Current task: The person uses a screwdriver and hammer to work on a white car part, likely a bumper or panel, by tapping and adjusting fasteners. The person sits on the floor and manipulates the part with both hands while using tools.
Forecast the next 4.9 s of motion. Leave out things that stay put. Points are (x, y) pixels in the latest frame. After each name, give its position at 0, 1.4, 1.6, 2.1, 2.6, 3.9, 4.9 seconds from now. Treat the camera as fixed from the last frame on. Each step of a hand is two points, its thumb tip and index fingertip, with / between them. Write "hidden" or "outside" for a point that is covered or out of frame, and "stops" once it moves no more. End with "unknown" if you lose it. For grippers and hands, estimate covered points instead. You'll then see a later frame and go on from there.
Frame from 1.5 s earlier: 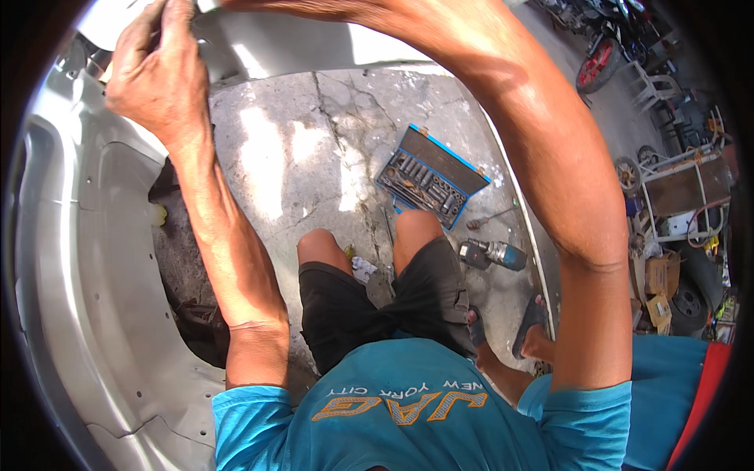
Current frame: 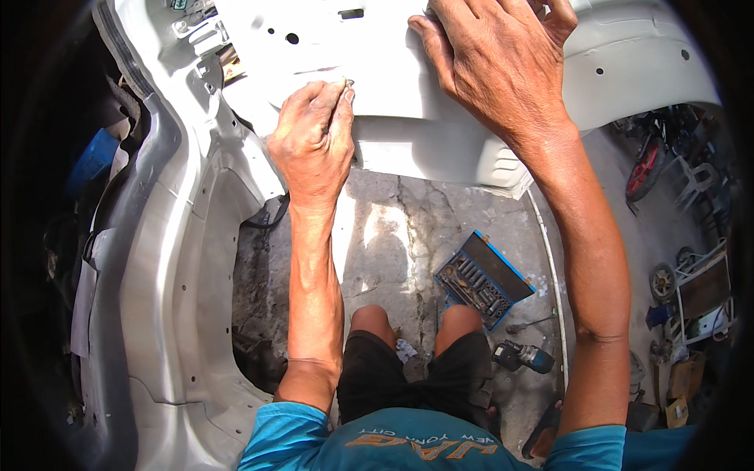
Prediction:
right hand: (428, 24)/(446, 8) (423, 27)/outside (423, 24)/outside (420, 24)/outside (418, 29)/outside stops

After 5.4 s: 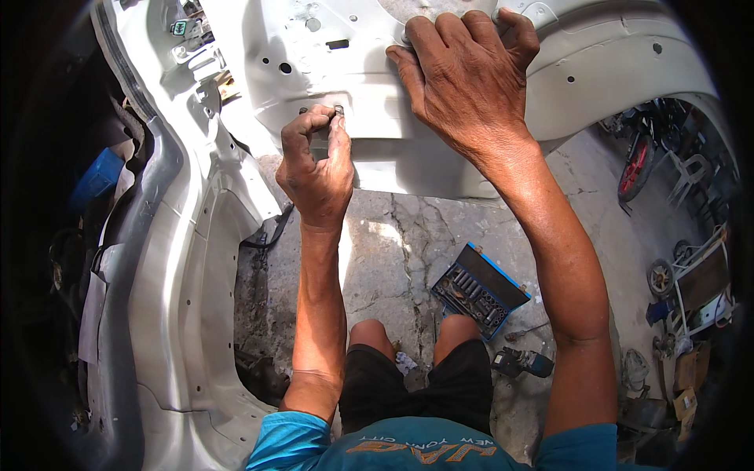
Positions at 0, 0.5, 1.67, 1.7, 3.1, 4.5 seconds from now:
small metal bolt: (338, 111) (341, 110) (305, 149) (302, 153) hidden hidden
left hand: (339, 121)/(324, 117) (341, 122)/(328, 114) (306, 157)/(286, 155) (303, 162)/(284, 158) (377, 140)/(352, 107) (360, 312)/(359, 320)
right hand: (404, 55)/(425, 43) (400, 52)/(423, 36) (413, 56)/(432, 34) (415, 55)/(434, 32) (426, 38)/(449, 10) (438, 29)/(461, 1)

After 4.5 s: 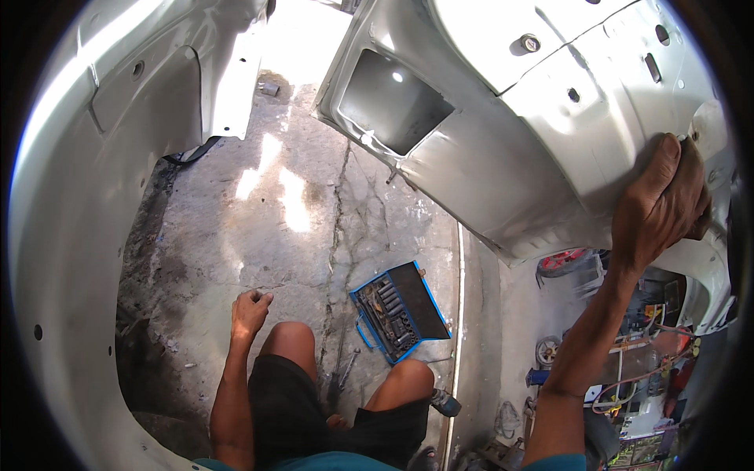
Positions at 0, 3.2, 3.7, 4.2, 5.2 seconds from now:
yellow-handled screwdriver: hidden hidden (260, 165) (302, 275) (294, 252)
left hand: (271, 295)/(264, 302) outside/(529, 12) (373, 171)/(388, 169) (307, 261)/(293, 266) (297, 236)/(292, 231)

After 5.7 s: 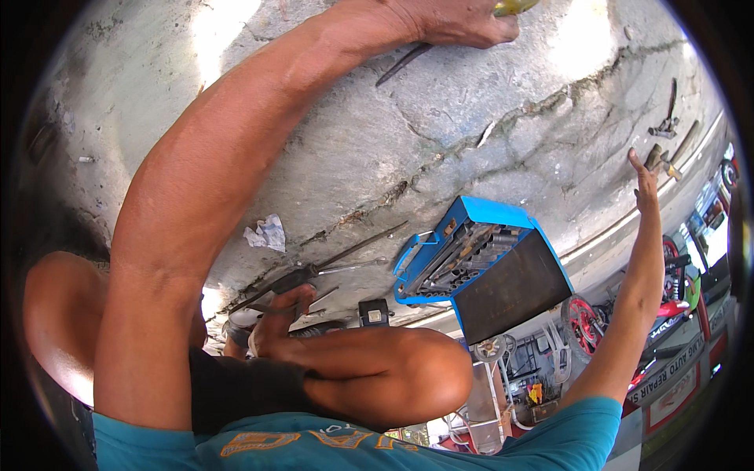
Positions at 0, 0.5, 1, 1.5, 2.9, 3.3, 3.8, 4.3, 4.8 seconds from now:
yellow-handled screwdriver: (459, 28) (461, 25) (487, 2) (339, 168) hidden hidden hidden hidden hidden
ball-peen hammer: (664, 165) (654, 155) (582, 108) (564, 143) hidden hidden hidden hidden hidden
left hand: (501, 13)/outside (500, 18)/outside (539, 14)/outside (342, 120)/(341, 124) unknown
right hand: (630, 148)/(657, 147) (630, 136)/(649, 135) (563, 113)/(591, 111) (552, 117)/(564, 116) unknown

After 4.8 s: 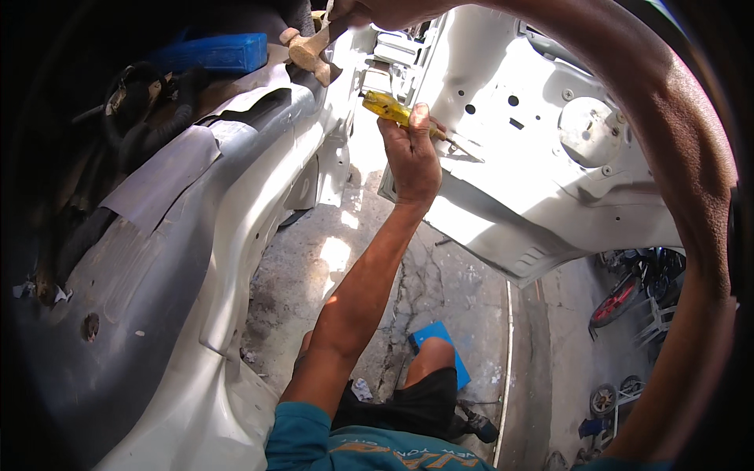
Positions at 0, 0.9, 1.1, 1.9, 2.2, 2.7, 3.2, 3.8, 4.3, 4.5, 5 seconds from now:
yellow-handled screwdriver: (424, 125) (425, 126) (424, 126) (424, 127) (425, 125) (429, 122) (430, 122) (429, 126) (420, 142) (420, 148) (419, 152)
ball-peen hammer: (331, 33) (315, 45) (325, 49) (339, 50) (333, 25) (357, 27) (344, 34) (311, 25) (346, 29) (356, 32) (356, 70)
left hand: (420, 107)/(412, 110) (420, 107)/(412, 108) (421, 107)/(410, 109) (419, 104)/(412, 110) (420, 104)/(415, 108) (429, 104)/(420, 103) (430, 104)/(421, 105) (421, 103)/(413, 105) (404, 120)/(399, 126) (397, 129)/(402, 135) (402, 135)/(401, 142)
right hand: (354, 1)/outside (406, 6)/(397, 4) (409, 6)/(399, 3) (405, 7)/(395, 9) (387, 0)/(374, 4) outside/(393, 3) outside (484, 3)/(473, 4) (483, 4)/(470, 5) (476, 5)/(464, 5) (390, 5)/(381, 6)

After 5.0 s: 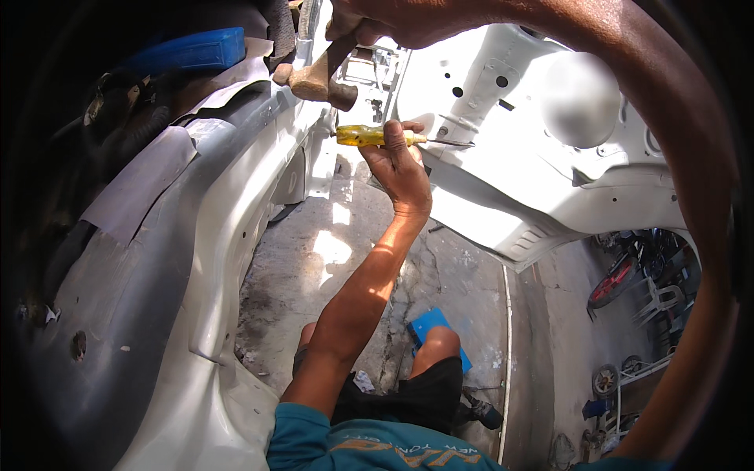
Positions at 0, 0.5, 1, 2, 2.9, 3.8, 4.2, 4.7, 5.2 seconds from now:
yellow-handled screwdriver: (404, 138) (407, 119) (439, 85) (444, 82) (387, 141) (425, 227) (489, 296) (489, 273) (428, 175)
ball-peen hammer: (333, 57) (342, 20) (384, 9) hidden (634, 92) (502, 331) (546, 329) (551, 310) (501, 327)
left hand: (386, 120)/(386, 128) (412, 99)/(389, 100) (460, 67)/(438, 70) (467, 68)/(440, 72) (358, 134)/(370, 130) (400, 224)/(405, 206) (460, 307)/(477, 278) (472, 288)/(469, 266) (416, 198)/(406, 183)
right hand: outside outside outside outside (650, 153)/(646, 125) (472, 336)/(474, 318) (545, 311)/(527, 302) (548, 295)/(541, 271) (488, 328)/(476, 313)

